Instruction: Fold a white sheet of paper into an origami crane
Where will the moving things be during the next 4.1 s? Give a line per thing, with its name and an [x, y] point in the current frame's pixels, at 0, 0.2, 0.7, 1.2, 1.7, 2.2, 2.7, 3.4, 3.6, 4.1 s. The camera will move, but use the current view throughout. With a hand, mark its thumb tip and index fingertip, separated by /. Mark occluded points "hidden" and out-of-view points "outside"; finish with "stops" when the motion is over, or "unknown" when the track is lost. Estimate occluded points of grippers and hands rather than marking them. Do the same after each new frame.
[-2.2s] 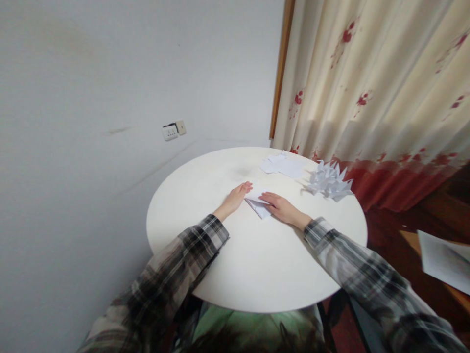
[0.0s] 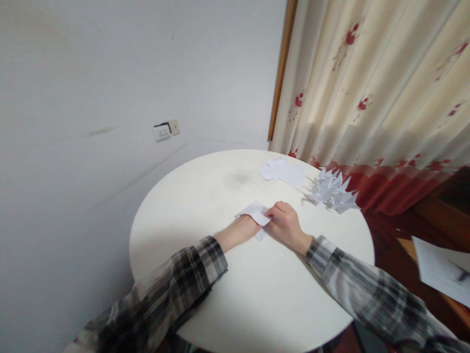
partly folded white paper: [256, 216] [257, 215] [264, 219] [263, 221] stops
left hand: [264, 220]/[270, 219] [263, 223]/[268, 220] [262, 221]/[267, 211] [260, 218]/[263, 207] [259, 219]/[264, 207] [261, 231]/[265, 217] [266, 238]/[270, 225] [266, 241]/[270, 225] [265, 241]/[266, 224] [264, 241]/[271, 229]
right hand: [271, 216]/[266, 217] [271, 215]/[267, 217] [280, 209]/[272, 212] [276, 219]/[268, 213] [274, 219]/[264, 211] [273, 220]/[268, 222] [272, 221]/[267, 221] stops

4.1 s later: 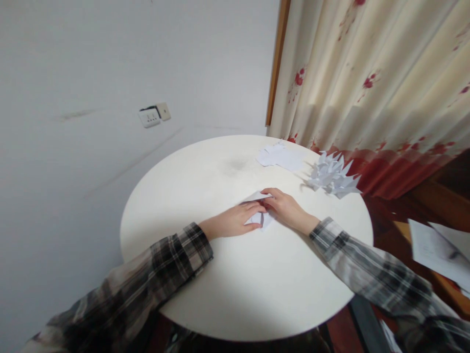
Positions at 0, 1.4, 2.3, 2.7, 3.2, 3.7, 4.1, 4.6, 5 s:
left hand: [260, 226]/[268, 214] [261, 231]/[270, 215] [258, 232]/[267, 215] [258, 231]/[267, 216] [257, 234]/[267, 219] [259, 237]/[270, 219] [259, 237]/[270, 220] [261, 235]/[271, 223] [263, 226]/[268, 225]

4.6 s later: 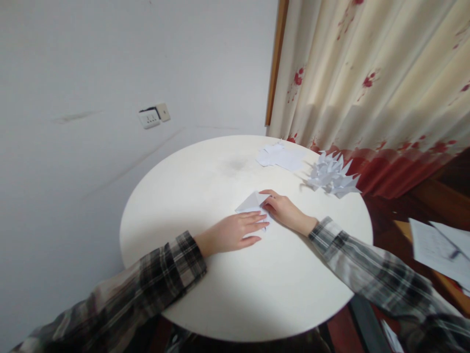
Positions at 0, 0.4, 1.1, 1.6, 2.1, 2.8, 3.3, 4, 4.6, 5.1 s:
left hand: [260, 239]/[270, 226] [262, 230]/[267, 229] [262, 232]/[266, 231] [262, 233]/[267, 231] [261, 228]/[268, 218] [260, 243]/[270, 229] [259, 240]/[268, 231] [259, 234]/[265, 232] stops

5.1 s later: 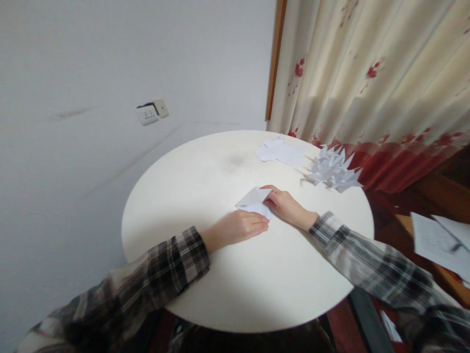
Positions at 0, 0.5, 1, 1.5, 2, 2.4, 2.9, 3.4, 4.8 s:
left hand: [264, 231]/[268, 230] [261, 231]/[267, 228] [261, 230]/[268, 226] [259, 232]/[267, 229] [260, 230]/[271, 224] [260, 230]/[269, 226] [260, 229]/[269, 220] stops

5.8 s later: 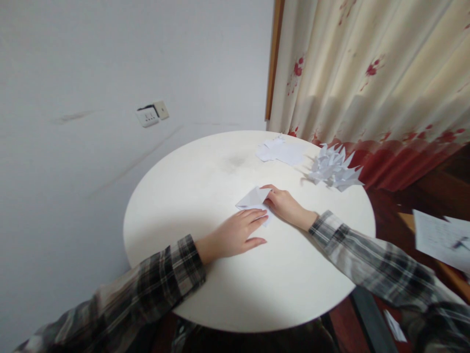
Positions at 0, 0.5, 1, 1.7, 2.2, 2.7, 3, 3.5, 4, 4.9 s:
left hand: [266, 244]/[270, 220] [260, 229]/[265, 215] [261, 230]/[266, 215] [259, 229]/[265, 217] [263, 231]/[269, 219] [261, 235]/[269, 226] [261, 236]/[268, 227] [260, 237]/[264, 226] stops
right hand: [265, 201]/[259, 197] [265, 200]/[259, 197] [264, 200]/[258, 196] [266, 199]/[260, 195] [276, 201]/[271, 199] [269, 201]/[265, 196] [267, 201]/[262, 199] [267, 200]/[260, 196] stops

